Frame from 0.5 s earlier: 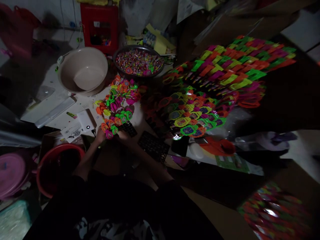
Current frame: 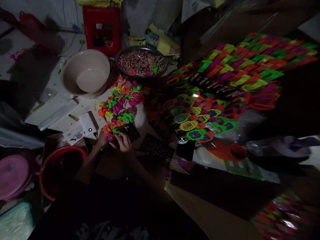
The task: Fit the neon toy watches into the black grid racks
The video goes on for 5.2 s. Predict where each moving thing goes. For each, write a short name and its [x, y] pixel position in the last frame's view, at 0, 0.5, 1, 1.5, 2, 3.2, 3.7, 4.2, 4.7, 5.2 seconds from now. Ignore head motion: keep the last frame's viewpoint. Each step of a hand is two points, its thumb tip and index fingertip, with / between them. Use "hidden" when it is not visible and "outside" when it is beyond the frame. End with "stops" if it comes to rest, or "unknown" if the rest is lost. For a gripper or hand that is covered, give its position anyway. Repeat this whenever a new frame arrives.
right hand: [112, 142]/[113, 134] [111, 141]/[111, 135] [110, 138]/[112, 132] [115, 135]/[117, 133] [114, 134]/[117, 132] [118, 134]/[116, 131] [116, 139]/[112, 135] [116, 142]/[114, 138] [112, 142]/[111, 141] [113, 142]/[112, 141]

